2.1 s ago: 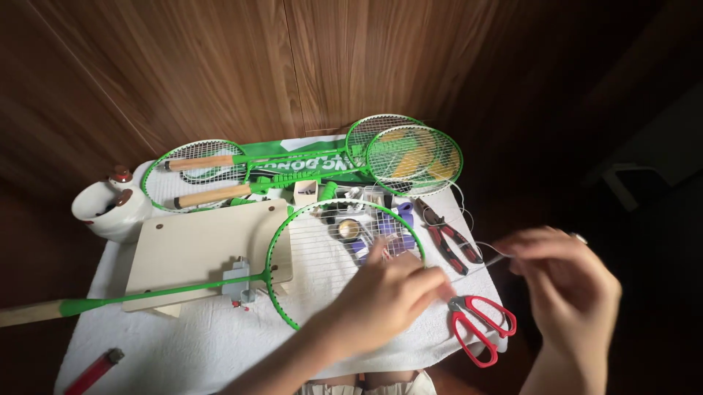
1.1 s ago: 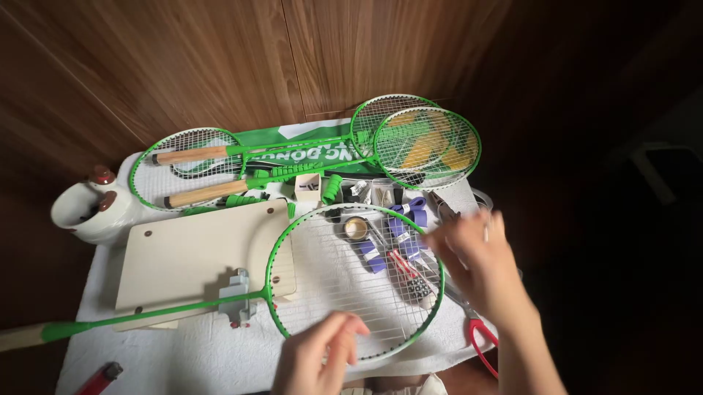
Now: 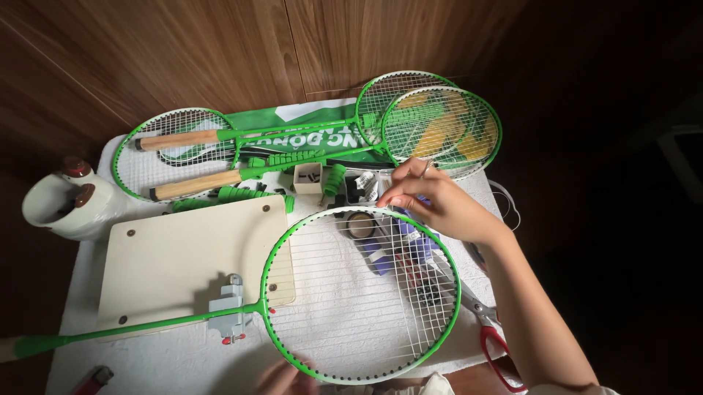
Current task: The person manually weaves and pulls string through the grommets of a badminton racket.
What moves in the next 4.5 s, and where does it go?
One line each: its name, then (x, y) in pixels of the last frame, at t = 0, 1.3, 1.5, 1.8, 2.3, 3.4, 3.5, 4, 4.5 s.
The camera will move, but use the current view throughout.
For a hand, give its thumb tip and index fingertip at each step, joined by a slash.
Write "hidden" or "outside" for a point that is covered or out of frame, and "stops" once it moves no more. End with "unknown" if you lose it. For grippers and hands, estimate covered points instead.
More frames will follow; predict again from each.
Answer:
white racket string: (380, 206) (392, 200) (391, 200) (391, 201) (393, 202) (387, 213) (387, 214) (381, 217) (379, 224)
left hand: (294, 359)/(303, 380) (339, 231)/(387, 215) (340, 233)/(386, 219) (339, 229)/(384, 220) (335, 226)/(384, 213) (328, 234)/(381, 220) (329, 235)/(378, 219) (332, 236)/(383, 224) (331, 234)/(382, 228)
right hand: (390, 206)/(383, 203) (397, 195)/(395, 192) (397, 198)/(394, 193) (397, 200)/(394, 197) (404, 201)/(398, 199) (392, 222)/(391, 203) (389, 223)/(390, 205) (386, 221)/(385, 197) (393, 239)/(389, 217)

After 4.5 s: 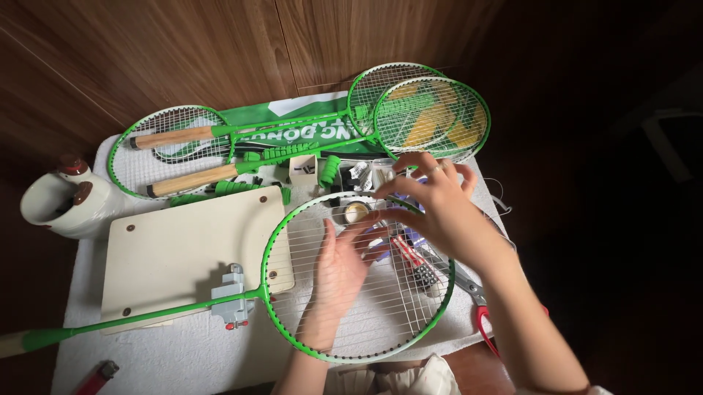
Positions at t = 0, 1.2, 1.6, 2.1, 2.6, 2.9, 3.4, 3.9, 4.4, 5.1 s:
white racket string: (371, 211) (367, 214) (369, 209) (372, 191) (374, 191) (375, 193) (371, 215) (369, 220) (374, 225) (374, 219)
left hand: (325, 222)/(374, 215) (313, 233)/(367, 218) (314, 235)/(367, 219) (327, 227)/(378, 216) (322, 220)/(370, 207) (326, 218)/(370, 212) (328, 226)/(373, 221) (364, 228)/(375, 221) (369, 239)/(377, 231) (334, 237)/(373, 230)
right hand: (384, 224)/(380, 203) (371, 225)/(363, 184) (371, 213)/(360, 182) (381, 190)/(371, 183) (383, 184)/(372, 177) (381, 187)/(370, 179) (377, 226)/(359, 190) (375, 224)/(359, 186) (385, 195)/(375, 176) (379, 218)/(365, 199)

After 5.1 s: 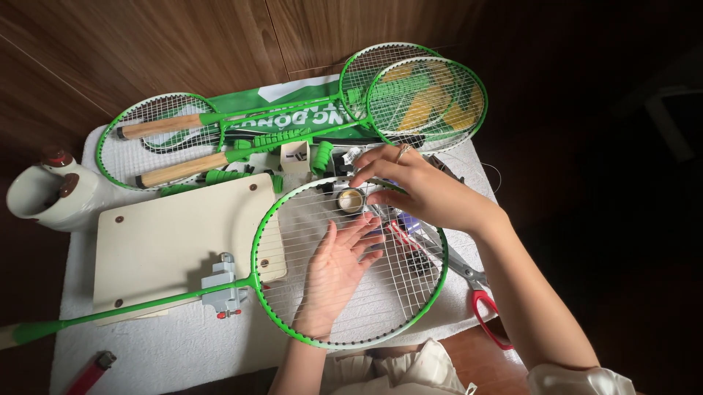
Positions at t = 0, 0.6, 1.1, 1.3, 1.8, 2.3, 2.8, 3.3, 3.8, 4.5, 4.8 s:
white racket string: (366, 204) (363, 208) (358, 218) (354, 223) (360, 217) (359, 220) (361, 221) (359, 229) (359, 235) (359, 231) (364, 239)
left hand: (327, 224)/(367, 217) (315, 220)/(356, 212) (316, 219)/(363, 221) (317, 219)/(363, 217) (318, 227)/(362, 217) (311, 235)/(360, 219) (314, 236)/(366, 223) (313, 236)/(364, 227) (312, 237)/(365, 224) (312, 244)/(367, 232) (311, 248)/(362, 239)
right hand: (371, 203)/(356, 184) (371, 214)/(354, 202) (371, 232)/(364, 214) (373, 236)/(366, 217) (364, 221)/(351, 181) (363, 223)/(345, 183) (363, 223)/(344, 181) (372, 243)/(367, 230) (359, 237)/(346, 196) (365, 234)/(334, 194) (369, 244)/(348, 213)

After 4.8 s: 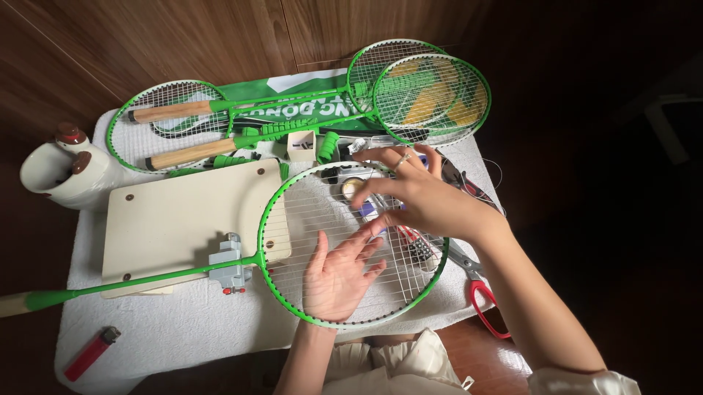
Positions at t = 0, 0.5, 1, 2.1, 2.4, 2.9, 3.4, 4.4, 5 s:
white racket string: (370, 226) (380, 228) (366, 226) (380, 241) (370, 245) (369, 243) (365, 246) (392, 272) (375, 254)
left hand: (317, 234)/(367, 227) (318, 235)/(371, 227) (318, 238)/(365, 224) (307, 254)/(353, 231) (308, 259)/(356, 238) (310, 263)/(362, 246) (307, 264)/(354, 238) (309, 268)/(360, 244) (312, 269)/(368, 251)
right hand: (375, 231)/(356, 199) (389, 249)/(385, 238) (365, 233)/(357, 204) (390, 248)/(387, 227) (373, 250)/(361, 220) (366, 251)/(354, 224) (368, 253)/(348, 212) (400, 283)/(403, 272) (380, 254)/(365, 220)

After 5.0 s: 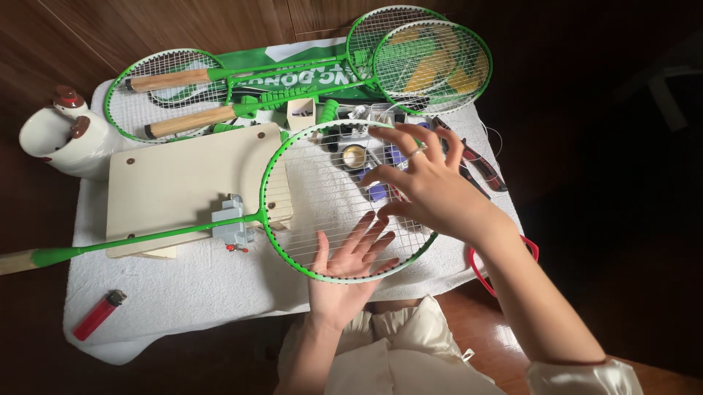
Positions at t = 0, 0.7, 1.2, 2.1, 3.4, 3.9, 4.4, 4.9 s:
white racket string: (380, 214) (369, 217) (384, 231) (375, 228) (383, 240) (376, 238) (404, 271) (413, 292)
left hand: (319, 232)/(373, 216) (316, 234)/(370, 218) (315, 237)/(368, 218) (314, 241)/(367, 221) (315, 252)/(369, 230) (315, 258)/(367, 237) (323, 262)/(376, 243) (399, 290)/(410, 289)
right hand: (385, 215)/(370, 180) (375, 220)/(352, 181) (394, 242)/(394, 223) (380, 230)/(372, 200) (395, 249)/(389, 218) (396, 252)/(391, 225) (411, 286)/(422, 279) (411, 317)/(418, 309)

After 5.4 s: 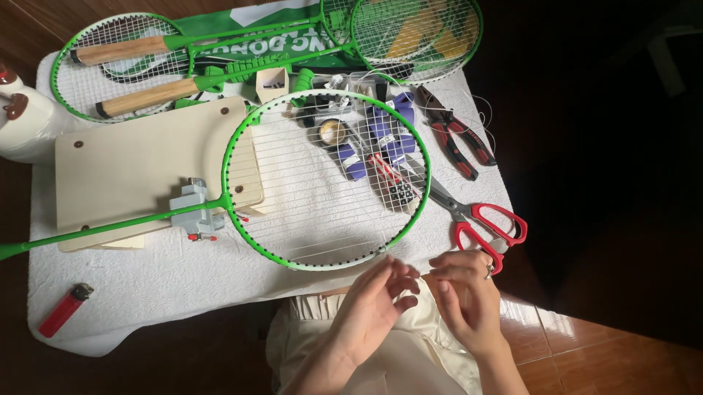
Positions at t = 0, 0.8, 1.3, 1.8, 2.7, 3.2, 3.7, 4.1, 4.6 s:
white racket string: (418, 275) (410, 277) (408, 258) (398, 253) (391, 243) (381, 253) (386, 251) (387, 248) (387, 244)
left hand: (387, 263)/(401, 270) (392, 268)/(404, 288) (415, 270)/(418, 287) (412, 280)/(408, 287) (369, 245)/(391, 233) (347, 241)/(386, 233) (358, 244)/(374, 233) (370, 248)/(384, 238) (372, 249)/(385, 243)
right hand: (441, 281)/(440, 273) (425, 281)/(423, 274) (426, 291)/(420, 270) (428, 257)/(399, 243) (400, 251)/(393, 245) (399, 270)/(391, 257) (395, 270)/(393, 263) (391, 275)/(385, 268) (405, 259)/(398, 246)

